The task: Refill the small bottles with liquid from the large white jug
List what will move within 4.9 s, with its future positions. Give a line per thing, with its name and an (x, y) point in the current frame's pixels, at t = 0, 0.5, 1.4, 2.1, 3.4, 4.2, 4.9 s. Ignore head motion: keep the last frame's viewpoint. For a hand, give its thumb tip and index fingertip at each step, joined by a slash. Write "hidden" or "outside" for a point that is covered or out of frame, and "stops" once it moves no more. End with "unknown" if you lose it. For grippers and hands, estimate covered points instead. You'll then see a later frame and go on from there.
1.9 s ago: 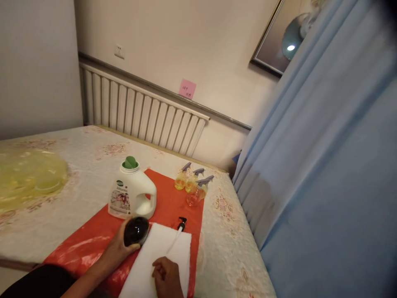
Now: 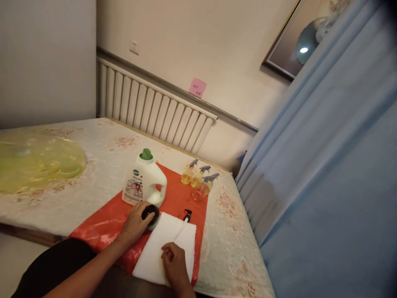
black pump head with tube: (187, 216) (187, 215) (188, 193) (163, 193) (154, 207) stops
right hand: (167, 254)/(161, 251) (190, 214)/(192, 215) (184, 196)/(185, 198) (159, 196)/(160, 193) (151, 212)/(149, 208) (151, 213)/(148, 207) (149, 212)/(149, 208)

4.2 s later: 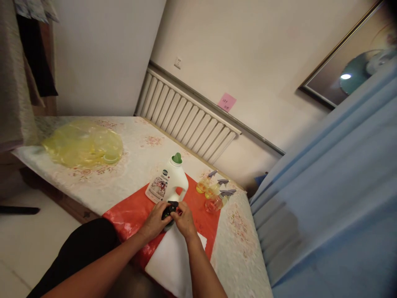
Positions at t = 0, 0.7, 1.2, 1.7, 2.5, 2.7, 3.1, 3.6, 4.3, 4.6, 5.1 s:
right hand: (173, 213)/(171, 206) (171, 211)/(171, 207) (170, 212)/(172, 209) (172, 212)/(171, 207) (171, 211)/(173, 210) (171, 212)/(172, 210) (171, 211)/(173, 209) (170, 211)/(172, 210) (202, 246)/(200, 239) (203, 250)/(199, 245) (204, 250)/(200, 245)

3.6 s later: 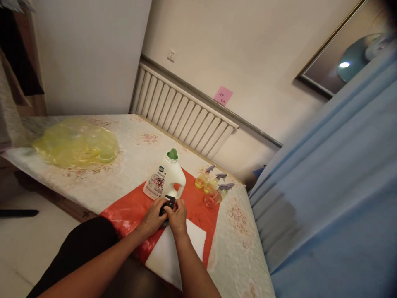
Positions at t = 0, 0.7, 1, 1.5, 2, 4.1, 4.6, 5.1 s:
dark round bottle: (164, 214) (167, 213) (168, 213) (168, 212) (168, 211) (208, 188) stops
black pump head with tube: (170, 201) (171, 200) (172, 199) (171, 198) (169, 197) (213, 178) stops
left hand: (168, 210)/(170, 202) (169, 210)/(170, 201) (170, 208)/(170, 200) (171, 205)/(169, 197) (171, 202)/(168, 196) (204, 189)/(204, 189) (176, 233)/(178, 232) unknown
right hand: (168, 207)/(169, 206) (201, 239)/(199, 232) (203, 243)/(198, 238) stops

